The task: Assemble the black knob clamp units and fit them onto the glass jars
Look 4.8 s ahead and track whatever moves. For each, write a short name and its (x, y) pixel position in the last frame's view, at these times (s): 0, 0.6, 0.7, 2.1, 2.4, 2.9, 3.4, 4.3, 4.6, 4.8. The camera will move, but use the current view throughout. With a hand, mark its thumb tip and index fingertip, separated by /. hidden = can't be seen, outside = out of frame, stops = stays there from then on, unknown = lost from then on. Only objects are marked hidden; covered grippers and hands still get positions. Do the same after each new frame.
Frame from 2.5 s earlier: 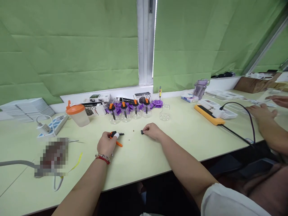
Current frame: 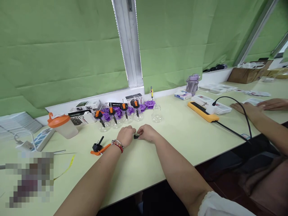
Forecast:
black pump cap with metal spout: (96, 147) (96, 147) (96, 147) (96, 147) (96, 147) (96, 147) (97, 146) (99, 145) (113, 151) (115, 146)
orange bent lever: (100, 152) (100, 152) (100, 152) (100, 152) (100, 152) (100, 152) (100, 153) (101, 154) (113, 162) (111, 157)
left hand: (129, 134)/(135, 135) (132, 132)/(138, 133) (133, 131)/(139, 132) (134, 136)/(137, 135) (134, 135)/(136, 136) (134, 136)/(136, 136) (117, 131)/(119, 126) (101, 148)/(102, 143) (115, 157)/(117, 146) (115, 152)/(114, 145)
right hand: (139, 140)/(137, 134) (137, 138)/(138, 135) (137, 135)/(138, 135) (140, 129)/(140, 132) (140, 131)/(140, 135) (140, 131)/(139, 134) (139, 129)/(140, 132) (132, 128)/(132, 130) (116, 144)/(115, 146) (117, 147)/(117, 145)

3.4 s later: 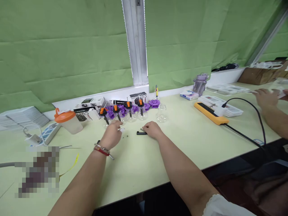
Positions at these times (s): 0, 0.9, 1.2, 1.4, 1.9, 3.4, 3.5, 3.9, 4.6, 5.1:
black pump cap with metal spout: (101, 144) (102, 143) (116, 150) (117, 145) (113, 150) (112, 123) (110, 116) (76, 152) (69, 154) (69, 154)
orange bent lever: (104, 150) (104, 152) (116, 161) (115, 155) (104, 162) (102, 148) (103, 148) (104, 145) (106, 141) (104, 145)
left hand: (121, 129)/(123, 125) (105, 146)/(106, 140) (119, 155)/(121, 144) (119, 150)/(118, 143) (115, 154)/(117, 148) (104, 143)/(104, 142) (105, 142)/(105, 142) unknown
right hand: (143, 128)/(144, 131) (137, 127)/(136, 129) (120, 143)/(119, 145) (121, 145)/(121, 143) (116, 153)/(121, 148) (116, 126)/(117, 126) (113, 124)/(113, 122) (87, 149)/(85, 148) (90, 126)/(96, 125) (99, 122)/(101, 112)

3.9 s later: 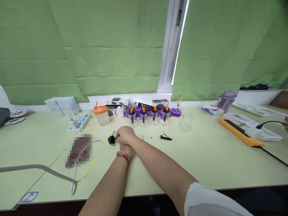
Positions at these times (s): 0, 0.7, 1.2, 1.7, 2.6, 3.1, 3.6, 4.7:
black pump cap with orange lever: (132, 111) (132, 111) (131, 112) (134, 109) (144, 140) (139, 137) (137, 137) (129, 133)
clear glass jar: (133, 121) (132, 122) (131, 122) (133, 122) (148, 167) (140, 159) (138, 158) (135, 150)
black pump tube: (132, 120) hidden hidden hidden (145, 163) (136, 157) (135, 156) (131, 148)
right hand: (118, 139)/(116, 138) (123, 120)/(126, 120) (129, 118)/(130, 110) (131, 114)/(133, 108) (161, 129)/(165, 138) (155, 130)/(156, 136) (155, 130)/(155, 136) (153, 141)/(153, 143)

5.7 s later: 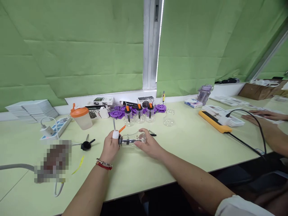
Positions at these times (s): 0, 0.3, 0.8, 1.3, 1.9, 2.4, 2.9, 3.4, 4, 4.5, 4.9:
black pump cap with orange lever: (119, 140) (117, 140) (117, 141) (114, 140) (115, 139) (125, 142) (132, 139) (130, 142) (132, 143) (130, 143) (127, 143)
clear glass jar: (135, 141) (133, 141) (134, 143) (141, 141) (170, 124) stops
black pump tube: (133, 141) (133, 141) (133, 142) (128, 140) (130, 135) (138, 140) (144, 138) (140, 142) (139, 142) (138, 142) (136, 141)
left hand: (119, 131)/(121, 138) (115, 130)/(119, 138) (116, 130)/(120, 138) (112, 130)/(114, 137) (115, 131)/(115, 136) (126, 133)/(125, 136) (131, 143)/(130, 134) (136, 144)/(132, 143) (135, 145)/(133, 149) (133, 146)/(130, 151) (130, 144)/(127, 150)
right hand: (134, 145)/(137, 134) (138, 139)/(137, 129) (137, 148)/(134, 134) (149, 148)/(145, 147) (168, 133)/(175, 124) (144, 144)/(139, 136) (142, 139)/(139, 132) (141, 143)/(141, 141) (140, 144)/(139, 141) (139, 144)/(138, 142) (136, 143)/(136, 141)

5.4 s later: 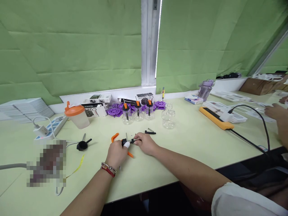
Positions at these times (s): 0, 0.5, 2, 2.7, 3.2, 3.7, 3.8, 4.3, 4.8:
black pump cap with orange lever: (124, 142) (122, 141) (119, 145) stops
black pump tube: (134, 140) (143, 137) (150, 140) (141, 137) (151, 138) stops
small metal spring: hidden hidden (142, 141) (138, 138) (146, 125) (149, 125) stops
left hand: (127, 143)/(124, 149) (124, 143)/(121, 146) (135, 142)/(136, 146) (135, 139)/(137, 142) (134, 138)/(136, 137) (142, 145)/(146, 146) (147, 148)/(149, 148) (153, 151)/(152, 148) (156, 151)/(155, 143)
right hand: (135, 143)/(134, 140) (143, 140)/(142, 139) (150, 144)/(153, 142) (142, 139)/(140, 139) (146, 126)/(144, 125) (147, 128)/(146, 125) (148, 127)/(147, 125) (148, 127)/(147, 124) (151, 125)/(149, 124)

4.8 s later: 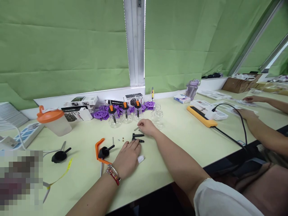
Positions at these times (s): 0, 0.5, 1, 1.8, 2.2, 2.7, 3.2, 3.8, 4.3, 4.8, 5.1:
black pump cap with orange lever: (104, 152) (104, 152) (104, 152) (104, 152) (104, 152) (104, 152) (104, 152) (104, 152) (104, 152) (106, 151) (111, 152)
black pump tube: (139, 141) (139, 141) (139, 140) (139, 139) (139, 137) stops
left hand: (143, 156)/(142, 146) (143, 156)/(142, 146) (143, 155)/(141, 146) (144, 155)/(142, 145) (145, 155)/(143, 144) (148, 154)/(144, 142) (145, 157)/(144, 146) (144, 155)/(142, 145) (142, 152)/(141, 142) (108, 151)/(102, 155) (110, 156)/(109, 154)
right hand: (140, 127)/(137, 126) (137, 127)/(134, 128) (138, 127)/(136, 127) (140, 132)/(139, 132) (136, 130)/(134, 131) (139, 134)/(134, 131) (138, 139)/(132, 132) (139, 141)/(134, 131) (139, 141)/(134, 132) (129, 139)/(127, 135) (113, 151)/(117, 157)

